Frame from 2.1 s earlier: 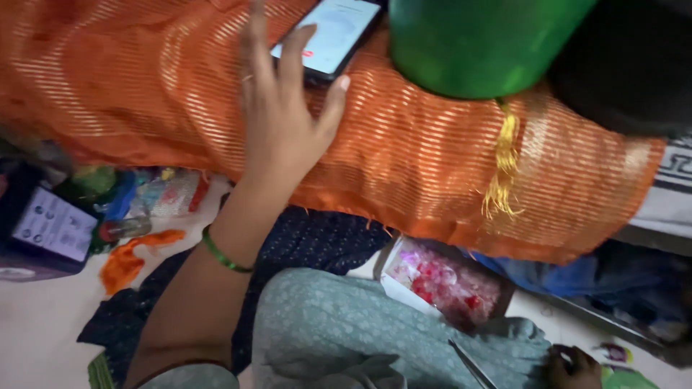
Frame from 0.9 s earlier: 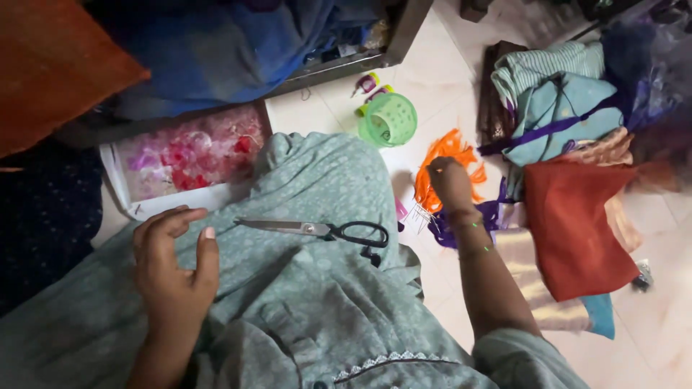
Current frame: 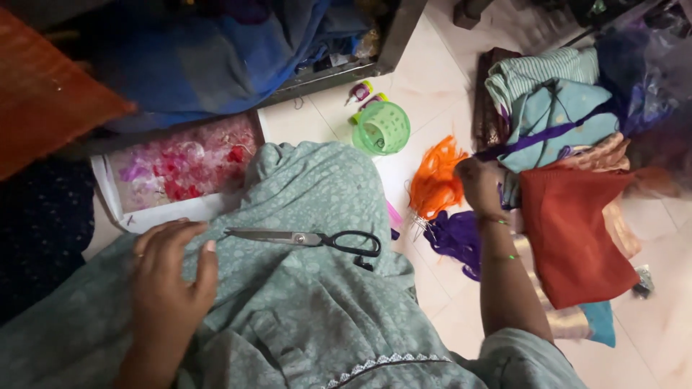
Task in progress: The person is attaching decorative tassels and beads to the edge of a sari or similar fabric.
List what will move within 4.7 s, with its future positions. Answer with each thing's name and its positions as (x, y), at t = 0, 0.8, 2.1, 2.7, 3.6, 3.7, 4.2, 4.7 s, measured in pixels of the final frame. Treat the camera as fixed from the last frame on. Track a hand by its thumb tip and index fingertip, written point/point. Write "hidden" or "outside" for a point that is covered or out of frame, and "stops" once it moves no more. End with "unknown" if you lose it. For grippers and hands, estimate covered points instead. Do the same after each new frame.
pink plastic comb: (394, 217) (394, 217) (348, 193) (375, 183) (382, 168) (421, 161) (291, 309) (291, 309)
small orange thread tassel bundle: hidden (313, 183) (342, 193) (342, 206) (336, 200) (331, 207) (255, 176) (308, 179)
left hand: (211, 244)/(202, 227) (312, 169)/(322, 160) (308, 229)/(309, 230) (304, 233)/(304, 231) (296, 234)/(296, 235) (287, 231)/(289, 232) (282, 237)/(281, 227) (266, 213)/(267, 215)
right hand: (461, 173)/(459, 171) (389, 186)/(392, 181) (404, 206)/(398, 196) (401, 211)/(396, 200) (415, 206)/(404, 193) (432, 200)/(431, 182) (308, 229)/(296, 213) (399, 95)/(395, 99)

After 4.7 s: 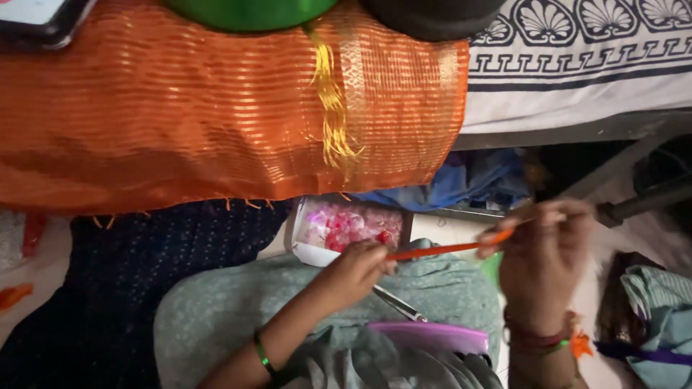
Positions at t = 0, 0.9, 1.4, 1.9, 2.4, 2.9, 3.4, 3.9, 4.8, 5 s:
small orange thread tassel bundle: (441, 250) (432, 260) (403, 248) hidden hidden hidden hidden (398, 264) (406, 265) (403, 260)
orange sari with gold stripes: (238, 117) (240, 112) (252, 112) (254, 118) (252, 117) (247, 117) (244, 120) (251, 119) (236, 128) (238, 130)
left hand: (387, 264)/(386, 266) (362, 196)/(377, 198) (382, 226)/(384, 221) (386, 247)/(387, 242) (385, 247)/(389, 243) (385, 247)/(389, 243) (389, 250)/(390, 235) (412, 240)/(423, 224) (413, 223)/(428, 224) (423, 238)/(430, 240)
right hand: (546, 216)/(539, 218) (457, 232)/(455, 225) (420, 240)/(409, 225) (421, 241)/(404, 226) (419, 237)/(405, 226) (409, 239)/(405, 227) (427, 239)/(421, 236) (441, 238)/(441, 230) (449, 233)/(453, 238) (453, 227)/(460, 223)

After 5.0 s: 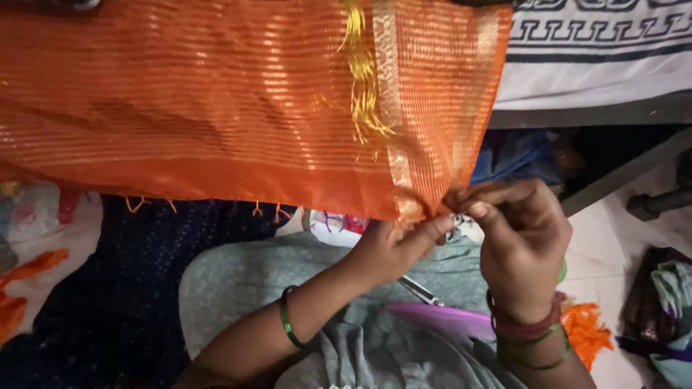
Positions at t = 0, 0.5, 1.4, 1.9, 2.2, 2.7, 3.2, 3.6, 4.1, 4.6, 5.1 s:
small orange thread tassel bundle: (421, 242) (411, 224) (408, 224) (419, 239) (419, 232) (445, 203) (485, 189) (487, 235) (418, 229) (415, 228) (392, 224)
orange sari with gold stripes: (254, 108) (265, 104) (242, 102) (257, 108) (269, 93) (269, 91) (273, 91) (273, 92) (282, 92) (272, 130) (296, 133)
left hand: (442, 221)/(449, 223) (342, 229)/(340, 229) (326, 240)/(326, 240) (427, 205)/(438, 197) (424, 206)/(436, 206) (424, 212)/(432, 220) (429, 213)/(436, 217) (419, 225)/(426, 224) (417, 221)/(430, 228) (394, 202)/(394, 195) (413, 187)/(424, 188)
right hand: (475, 210)/(484, 206) (473, 202)/(478, 211) (443, 213)/(453, 205) (454, 214)/(461, 205) (459, 201)/(467, 199) (555, 150)/(561, 156) (659, 139)/(661, 148) (660, 221)/(648, 222) (443, 288)/(428, 273) (429, 197)/(415, 202) (434, 269)/(432, 260)

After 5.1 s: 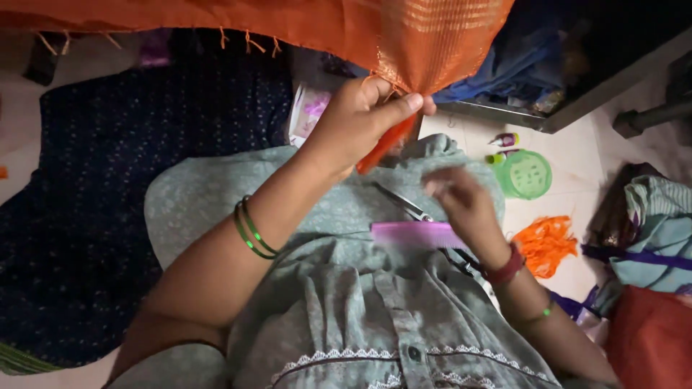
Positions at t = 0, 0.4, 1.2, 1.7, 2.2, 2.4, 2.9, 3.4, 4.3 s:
pink plastic comb: (422, 234) (441, 238) (480, 164) (380, 241) stops
small orange thread tassel bundle: (387, 142) (406, 118) (398, 144) (404, 124) (417, 133) (410, 144) (423, 132) (412, 147) (410, 137)
orange sari with gold stripes: (270, 19) (264, 1) outside outside outside outside outside outside outside
left hand: (414, 96)/(425, 99) (415, 93)/(430, 95) (414, 120)/(417, 122) (405, 133)/(411, 135) (417, 120)/(424, 122) (409, 129)/(411, 129) (418, 136)/(414, 116) (411, 126)/(419, 130) (396, 120)/(406, 122)
right hand: (427, 196)/(425, 187) (432, 245)/(427, 223) (455, 173)/(424, 164) (418, 139)/(423, 131) (421, 137)/(398, 151) (423, 138)/(424, 130) (426, 136)/(404, 136) (468, 106)/(474, 100) (520, 187)/(513, 186)

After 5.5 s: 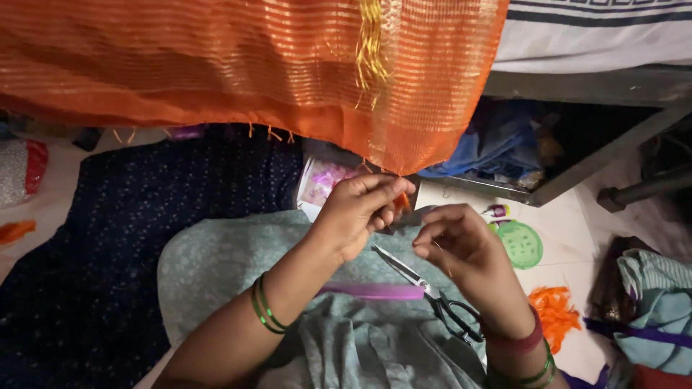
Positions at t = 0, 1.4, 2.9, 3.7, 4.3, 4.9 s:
small orange thread tassel bundle: (402, 200) hidden hidden hidden (386, 191) (376, 209)
orange sari with gold stripes: (254, 67) (210, 57) (234, 56) (242, 59) (249, 55) (257, 60)
left hand: (397, 184)/(408, 191) (371, 189)/(376, 184) (355, 192)/(357, 184) (365, 195)/(364, 186) (379, 192)/(379, 190) (379, 193)/(367, 185)
right hand: (420, 250)/(424, 221) (354, 182)/(342, 175) (367, 170)/(364, 164) (395, 207)/(373, 193) (394, 181)/(393, 175) (392, 187)/(388, 188)

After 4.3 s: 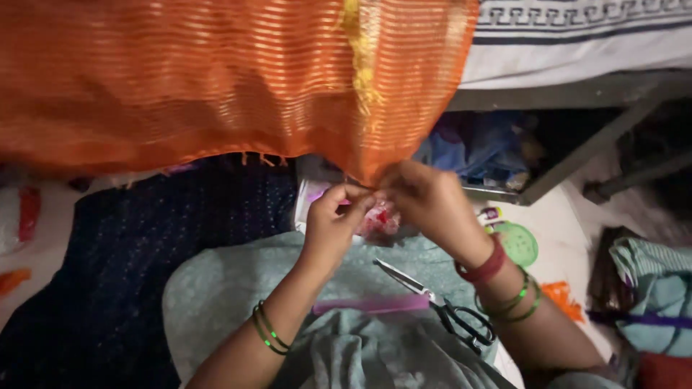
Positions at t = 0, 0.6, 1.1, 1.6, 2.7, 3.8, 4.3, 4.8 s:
small orange thread tassel bundle: (378, 199) (370, 218) (374, 211) hidden (370, 215) (375, 207) (380, 222) (377, 207)
left hand: (372, 201)/(371, 199) (372, 202)/(360, 195) (355, 197)/(352, 191) (372, 207)/(370, 201) (364, 210)/(365, 206) (357, 219)/(368, 204) (366, 193)/(361, 194) (360, 195)/(359, 195)
right hand: (386, 189)/(384, 183) (384, 195)/(380, 196) (381, 198)/(380, 199) (394, 209)/(392, 204) (383, 209)/(381, 196) (386, 215)/(385, 212) (407, 208)/(387, 195) (413, 206)/(393, 191)

